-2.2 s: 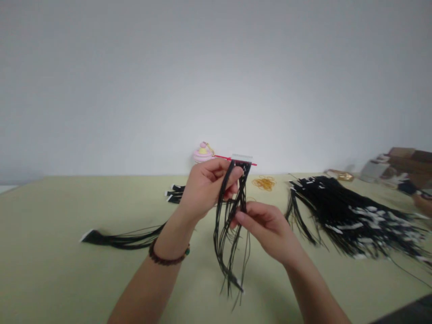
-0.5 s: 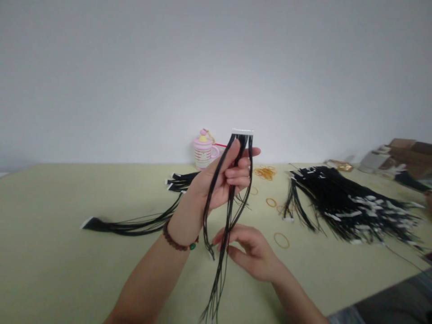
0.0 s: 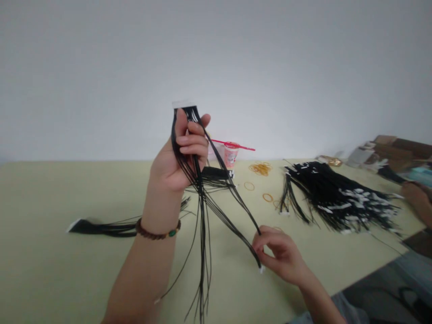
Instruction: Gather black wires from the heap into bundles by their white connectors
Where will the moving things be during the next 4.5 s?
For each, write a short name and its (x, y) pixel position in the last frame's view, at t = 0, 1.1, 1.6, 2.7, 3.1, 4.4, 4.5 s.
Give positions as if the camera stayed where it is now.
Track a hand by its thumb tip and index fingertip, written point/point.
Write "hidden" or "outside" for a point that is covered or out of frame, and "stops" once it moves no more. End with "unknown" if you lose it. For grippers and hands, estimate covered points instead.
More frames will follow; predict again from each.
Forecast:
black wire harness with white connectors: (203, 180) (235, 186) (226, 175) (217, 180) (220, 163) (177, 162) (190, 166)
left hand: (179, 113)/(204, 117) (248, 155)/(254, 179) (236, 148)/(241, 155) (220, 141)/(215, 129) (220, 143)/(217, 133) (166, 124)/(165, 137) (187, 131)/(184, 140)
right hand: (256, 252)/(254, 256) (261, 156)/(257, 147) (250, 162)/(245, 155) (241, 187)/(237, 183) (222, 182)/(230, 173) (302, 157)/(303, 168) (295, 158)/(290, 163)

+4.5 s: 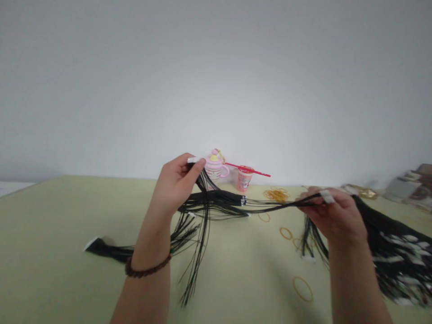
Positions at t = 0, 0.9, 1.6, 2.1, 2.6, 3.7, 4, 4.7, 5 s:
black wire harness with white connectors: (208, 198) (262, 225) (260, 225) (258, 228) (255, 231) (244, 219) (244, 219) (245, 207) (247, 214)
left hand: (207, 163)/(204, 171) (270, 189)/(271, 206) (263, 187)/(261, 203) (263, 187)/(259, 206) (261, 186)/(258, 207) (245, 176)/(248, 191) (248, 176)/(252, 190) (234, 165)/(239, 175) (249, 175)/(252, 190)
right hand: (323, 199)/(318, 204) (282, 186)/(273, 189) (278, 187)/(270, 192) (271, 190)/(267, 200) (268, 190)/(264, 202) (263, 203)/(265, 204) (246, 207)/(242, 217) (274, 227)/(258, 217) (281, 224)/(279, 203)

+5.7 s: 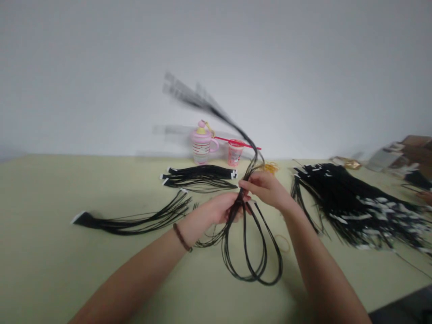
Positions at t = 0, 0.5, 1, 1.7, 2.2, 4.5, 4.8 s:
black wire harness with white connectors: (243, 221) (243, 237) (241, 243) (239, 249) (239, 241) (218, 172) (215, 166)
left hand: (251, 197)/(249, 203) (246, 213)/(247, 218) unknown
right hand: (239, 185)/(244, 192) (238, 200)/(237, 208) (235, 205)/(239, 212) (236, 203)/(235, 212) (249, 190)/(243, 201) (341, 220)/(323, 220) (369, 224)/(354, 224)

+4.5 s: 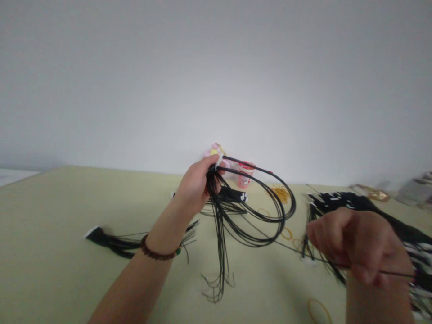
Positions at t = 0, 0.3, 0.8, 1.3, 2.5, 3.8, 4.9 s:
black wire harness with white connectors: (233, 202) (230, 196) (238, 211) (248, 232) (251, 245) (256, 247) (251, 291)
left hand: (219, 156)/(219, 165) (216, 156)/(216, 164) (230, 163)/(228, 175) (251, 181)/(250, 201) (261, 193)/(257, 210) (269, 197)/(261, 211) (261, 243)/(257, 256)
right hand: (380, 283)/(356, 276) (420, 297)/(399, 295) outside (282, 217)/(283, 223) (277, 221)/(278, 235) (270, 212)/(267, 224) (257, 247)/(256, 245)

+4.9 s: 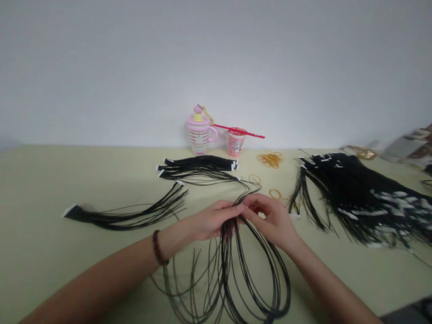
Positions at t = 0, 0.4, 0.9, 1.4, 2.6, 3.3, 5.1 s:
black wire harness with white connectors: (236, 248) (235, 258) (234, 256) (235, 256) (238, 248) (241, 244) (237, 237)
left hand: (246, 207)/(244, 218) (242, 214)/(244, 230) (245, 216)/(245, 231) (246, 218)/(247, 224) (237, 284)/(234, 300) (230, 248)/(238, 253) unknown
right hand: (242, 210)/(242, 209) (242, 215)/(239, 225) (243, 217)/(244, 227) (243, 216)/(245, 221) (250, 205)/(247, 207) (256, 204)/(252, 207) (257, 204)/(247, 214)

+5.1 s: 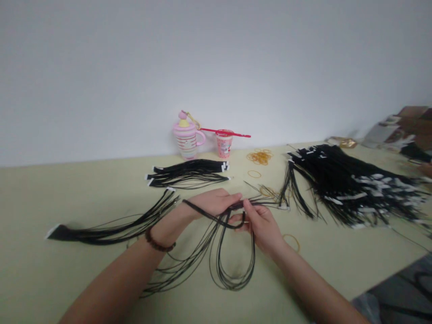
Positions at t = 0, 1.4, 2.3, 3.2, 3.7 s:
black wire harness with white connectors: (226, 234) (198, 183) (213, 189) (214, 197) (217, 203)
right hand: (243, 200)/(236, 211) (205, 153)/(200, 147) (217, 149)/(232, 169) (222, 166)/(221, 164) (215, 175)/(209, 176)

